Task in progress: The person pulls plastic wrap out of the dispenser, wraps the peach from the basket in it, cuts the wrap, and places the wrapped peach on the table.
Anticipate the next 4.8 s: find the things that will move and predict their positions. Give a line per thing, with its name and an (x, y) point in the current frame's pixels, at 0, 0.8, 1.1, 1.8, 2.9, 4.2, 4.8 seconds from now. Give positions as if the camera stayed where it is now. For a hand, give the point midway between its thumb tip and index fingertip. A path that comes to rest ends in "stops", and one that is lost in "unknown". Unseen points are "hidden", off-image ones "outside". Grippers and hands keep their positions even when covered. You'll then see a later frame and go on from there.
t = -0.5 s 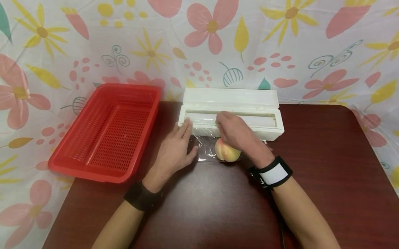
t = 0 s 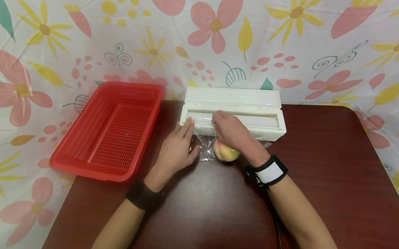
green slide cutter: (213, 123) hidden hidden (205, 123) hidden hidden (191, 125)
right hand: (221, 125) (220, 125) (218, 124) (214, 125) (210, 125) (204, 125) (201, 124)

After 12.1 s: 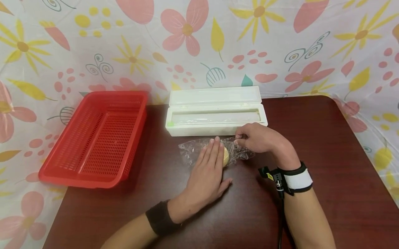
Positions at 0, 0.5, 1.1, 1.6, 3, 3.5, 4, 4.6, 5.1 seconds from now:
yellow-pink peach: (216, 155) (218, 155) (218, 155) (218, 155) (215, 157) (210, 158) (209, 159) (209, 148) (208, 146)
clear plastic wrap sheet: (216, 151) (219, 150) (221, 150) (223, 150) (215, 157) (211, 158) (209, 159) (205, 149) (204, 146)
left hand: (233, 163) (233, 156) (232, 153) (230, 160) (221, 157) (215, 160) (212, 158) (212, 145) (220, 140)
right hand: (244, 144) (244, 144) (245, 143) (245, 139) (220, 155) (217, 161) (216, 162) (211, 151) (207, 153)

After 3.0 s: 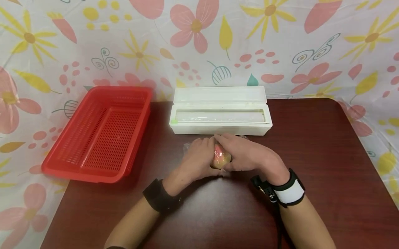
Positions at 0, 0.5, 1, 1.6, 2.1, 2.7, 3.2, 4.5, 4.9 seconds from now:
yellow-pink peach: (219, 156) (214, 157) (212, 157) (213, 147) (213, 145) (216, 150) (213, 170) (210, 166) (201, 162)
clear plastic wrap sheet: (219, 156) (215, 157) (213, 158) (210, 147) (210, 144) (221, 158) (225, 183) (221, 175) (213, 173)
left hand: (225, 157) (218, 159) (216, 157) (217, 143) (226, 139) (233, 146) (230, 166) (225, 166) (212, 160)
right hand: (225, 154) (221, 160) (220, 161) (216, 150) (212, 151) (211, 163) (204, 157) (219, 122) (219, 122)

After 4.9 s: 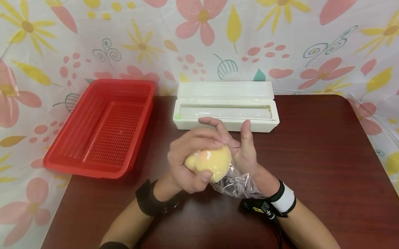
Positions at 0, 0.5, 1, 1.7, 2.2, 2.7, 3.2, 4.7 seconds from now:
yellow-pink peach: (209, 162) (197, 161) (183, 137) (203, 138) (206, 141) (211, 151) (216, 158) (216, 169)
clear plastic wrap sheet: (222, 174) (206, 180) (189, 147) (211, 138) (216, 137) (222, 138) (217, 160) (214, 172)
left hand: (221, 160) (197, 146) (184, 117) (202, 121) (207, 124) (214, 133) (220, 142) (234, 167)
right hand: (227, 119) (219, 137) (207, 172) (183, 175) (191, 166) (204, 159) (214, 150) (219, 152)

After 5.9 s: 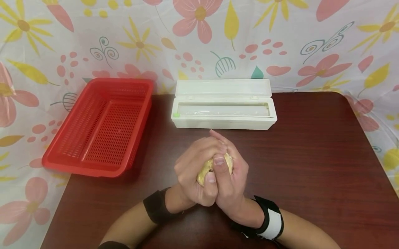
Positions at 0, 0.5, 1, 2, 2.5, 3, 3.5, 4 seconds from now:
yellow-pink peach: (214, 168) (212, 167) (202, 159) (211, 142) (214, 137) (215, 140) (215, 142) (214, 144)
clear plastic wrap sheet: (214, 168) (212, 167) (202, 159) (213, 142) (214, 138) (215, 141) (215, 143) (214, 145)
left hand: (223, 164) (220, 159) (212, 153) (220, 134) (220, 133) (221, 137) stops
right hand: (221, 143) (221, 142) (211, 137) (218, 139) (217, 139) (220, 143) (220, 146) (219, 146)

